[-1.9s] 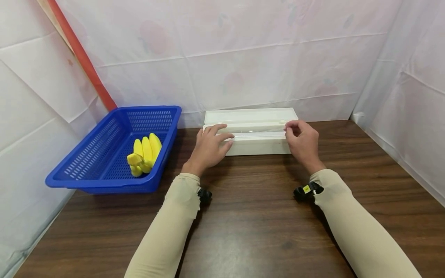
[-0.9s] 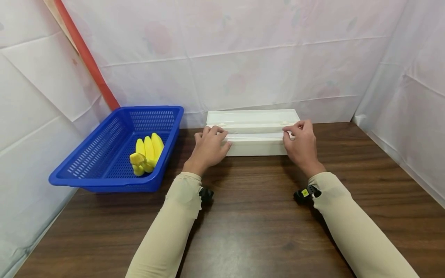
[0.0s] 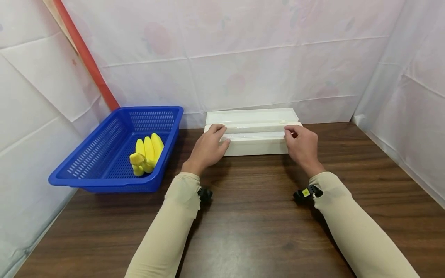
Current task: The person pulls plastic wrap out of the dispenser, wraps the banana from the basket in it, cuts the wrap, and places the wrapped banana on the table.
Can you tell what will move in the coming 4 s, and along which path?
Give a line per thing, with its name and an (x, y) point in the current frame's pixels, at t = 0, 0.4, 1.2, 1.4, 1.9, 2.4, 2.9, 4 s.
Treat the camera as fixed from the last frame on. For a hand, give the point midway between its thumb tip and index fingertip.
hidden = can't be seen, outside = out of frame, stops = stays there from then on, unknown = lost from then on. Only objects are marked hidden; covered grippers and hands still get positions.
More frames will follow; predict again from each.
left hand: (222, 133) (221, 135) (220, 130) (219, 129) (218, 126) (217, 124) (218, 123) (216, 118)
right hand: (281, 129) (282, 127) (283, 122) (284, 122) (284, 121) (285, 119) (286, 116) (289, 112)

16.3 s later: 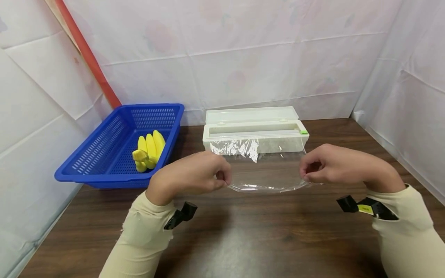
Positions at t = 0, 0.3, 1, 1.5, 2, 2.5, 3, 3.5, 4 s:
clear plastic wrap: (261, 163) (261, 167) (261, 172) (261, 177) stops
left hand: (219, 186) (215, 190) (219, 203) (224, 207) (223, 206) (228, 197) (214, 156) (200, 145) (201, 144)
right hand: (300, 181) (297, 184) (298, 189) (292, 193) (294, 198) (290, 193) (290, 155) (297, 144) (293, 142)

